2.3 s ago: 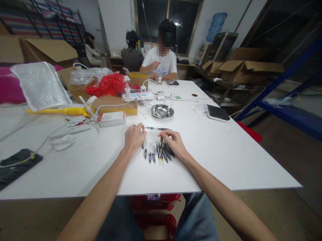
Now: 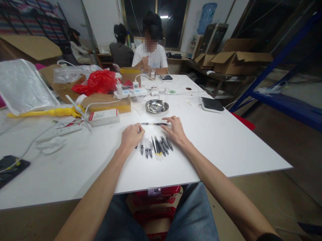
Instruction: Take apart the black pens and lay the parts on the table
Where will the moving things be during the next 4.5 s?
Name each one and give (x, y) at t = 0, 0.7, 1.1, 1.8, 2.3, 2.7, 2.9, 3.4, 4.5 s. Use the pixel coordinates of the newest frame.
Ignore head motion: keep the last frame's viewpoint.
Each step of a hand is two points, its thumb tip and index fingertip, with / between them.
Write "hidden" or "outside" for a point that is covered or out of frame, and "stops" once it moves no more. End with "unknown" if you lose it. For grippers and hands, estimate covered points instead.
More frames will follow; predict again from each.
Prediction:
black pen with clear barrel: (154, 124) (150, 121) (152, 122) (148, 123) (150, 124) (149, 125) (149, 124) (148, 122) (132, 119)
black pen cap: (163, 124) (157, 122) (159, 123) (156, 122) (157, 124) (159, 124) (160, 122) (155, 121) hidden
left hand: (140, 129)/(141, 131) (147, 122)/(146, 118) (155, 122)/(153, 122) (146, 125)/(149, 125) (148, 125)/(151, 126) (147, 126)/(152, 127) (148, 125)/(152, 125) (152, 124)/(153, 125) (135, 121)/(139, 124)
right hand: (161, 125)/(161, 121) (160, 118)/(158, 125) (159, 118)/(159, 126) (152, 126)/(152, 117) (157, 123)/(155, 128) (157, 125)/(156, 126) (161, 125)/(157, 124) (159, 125)/(152, 122) (156, 140)/(154, 145)

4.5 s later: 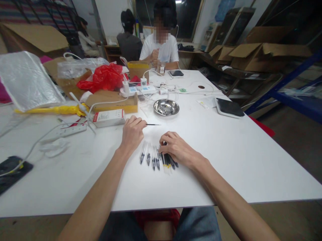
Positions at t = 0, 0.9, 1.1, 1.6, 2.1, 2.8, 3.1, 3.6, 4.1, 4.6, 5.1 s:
black pen with clear barrel: (139, 125) (148, 129) (151, 131) (142, 129) (142, 131) (143, 131) (143, 131) (143, 132) (142, 133) (141, 138) (139, 144)
black ink refill: (151, 125) (159, 125) (163, 129) (183, 122) (168, 142) (166, 141) (169, 143) (165, 149) (162, 155) (162, 154) hidden
left hand: (143, 125)/(146, 129) (154, 128)/(155, 130) (157, 131)/(158, 133) (146, 126)/(147, 127) (144, 134)/(146, 132) (145, 130)/(146, 131) (146, 129)/(145, 131) (144, 131)/(145, 131) (143, 131)/(143, 131) (142, 132)/(142, 131) (137, 135)/(141, 134)
right hand: (165, 149)/(162, 155) (175, 132)/(176, 136) (167, 131)/(164, 127) (193, 116)/(187, 120) (167, 129)/(169, 138) (168, 129)/(168, 137) (167, 129)/(169, 138) (161, 142)/(162, 137) (159, 145)/(162, 147) (161, 139)/(162, 145) (181, 132)/(178, 134)

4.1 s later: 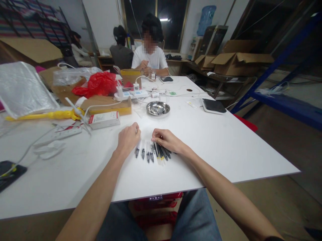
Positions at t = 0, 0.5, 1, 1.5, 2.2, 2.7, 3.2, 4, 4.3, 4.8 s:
black pen with clear barrel: (136, 131) (135, 136) (134, 141) (135, 144) (133, 143) (134, 131) (139, 131) (139, 130) (145, 124) (137, 128)
black ink refill: (155, 148) (155, 147) hidden hidden hidden (155, 123) (156, 123) (155, 124) (154, 124) (146, 126)
left hand: (137, 130)/(138, 130) (137, 130)/(137, 130) (131, 133)/(135, 133) (136, 135)/(138, 135) (136, 135)/(133, 137) (136, 132)/(135, 135) (143, 129)/(143, 132) (143, 130)/(144, 130) (147, 123)/(152, 126) (145, 126)/(144, 129)
right hand: (152, 139)/(155, 141) (154, 134)/(155, 140) (172, 128)/(169, 130) (172, 134)/(167, 133) (158, 133)/(158, 136) (164, 118)/(163, 121) (164, 118)/(163, 121) (163, 119)/(163, 122) (159, 122)/(160, 129) (152, 129)/(156, 136)

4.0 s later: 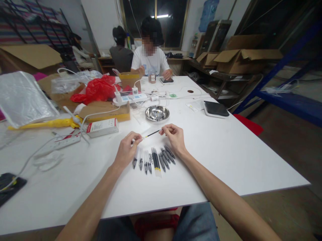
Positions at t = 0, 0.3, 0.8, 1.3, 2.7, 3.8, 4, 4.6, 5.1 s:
black pen with clear barrel: (137, 140) (143, 133) (135, 137) (132, 138) (141, 140) (138, 144) stops
black pen cap: hidden hidden hidden hidden hidden hidden hidden (168, 145) (164, 137)
black ink refill: (153, 133) (152, 133) (144, 135) (142, 134) (149, 136) hidden hidden hidden hidden
left hand: (141, 139)/(142, 140) (145, 132)/(150, 134) (143, 135)/(142, 138) (141, 135)/(144, 136) (146, 138)/(150, 138) (152, 141)/(153, 140) (151, 140)/(153, 139) (151, 141)/(154, 142) (150, 140)/(151, 142)
right hand: (162, 128)/(161, 130) (157, 131)/(158, 138) (150, 138)/(154, 145) (147, 157)/(148, 151) (152, 137)/(156, 136) (167, 131)/(165, 129) (168, 142)/(167, 134) (167, 148)/(164, 146) (163, 139)/(161, 138)

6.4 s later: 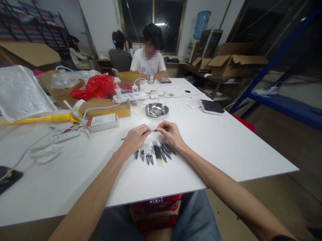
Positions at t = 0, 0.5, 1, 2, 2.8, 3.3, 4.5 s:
black pen with clear barrel: (138, 135) (140, 134) (144, 133) (151, 127) (149, 131) stops
left hand: (151, 132)/(151, 135) (150, 131)/(150, 134) (152, 134)/(152, 129) (150, 130)/(152, 112) (149, 133)/(152, 131) (151, 132)/(150, 133) (151, 133)/(153, 131)
right hand: (156, 128)/(158, 130) (157, 130)/(156, 129) (157, 132)/(154, 131) (159, 122)/(160, 130) (156, 128)/(158, 133) (154, 133)/(153, 131) (156, 133)/(154, 131)

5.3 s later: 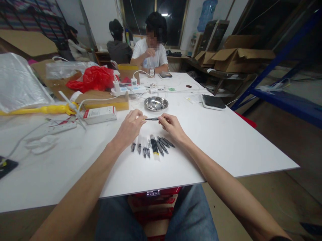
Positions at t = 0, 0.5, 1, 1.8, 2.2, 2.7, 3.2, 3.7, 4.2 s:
black pen cap: (156, 118) (155, 121) (156, 121) (160, 124) stops
clear pen barrel with black end: (134, 145) (134, 145) (134, 145) (130, 148) (128, 135) (126, 132) (141, 120) (141, 123) (142, 124)
black ink refill: hidden hidden hidden (152, 146) (152, 147) (152, 114) (155, 109) (155, 112) (152, 116)
left hand: (145, 123)/(148, 120) (146, 123)/(145, 125) (141, 122)/(142, 122) (134, 136)/(133, 137) (131, 135)/(132, 134) (132, 130)/(133, 132) (147, 120)/(148, 122) (147, 122)/(148, 127) (147, 121)/(150, 124)
right hand: (157, 117)/(159, 126) (157, 118)/(158, 125) (158, 120)/(158, 123) (156, 162)/(145, 134) (157, 162)/(146, 133) (146, 125)/(153, 99) (148, 119)/(159, 99) (146, 122)/(154, 103) (158, 114)/(152, 112)

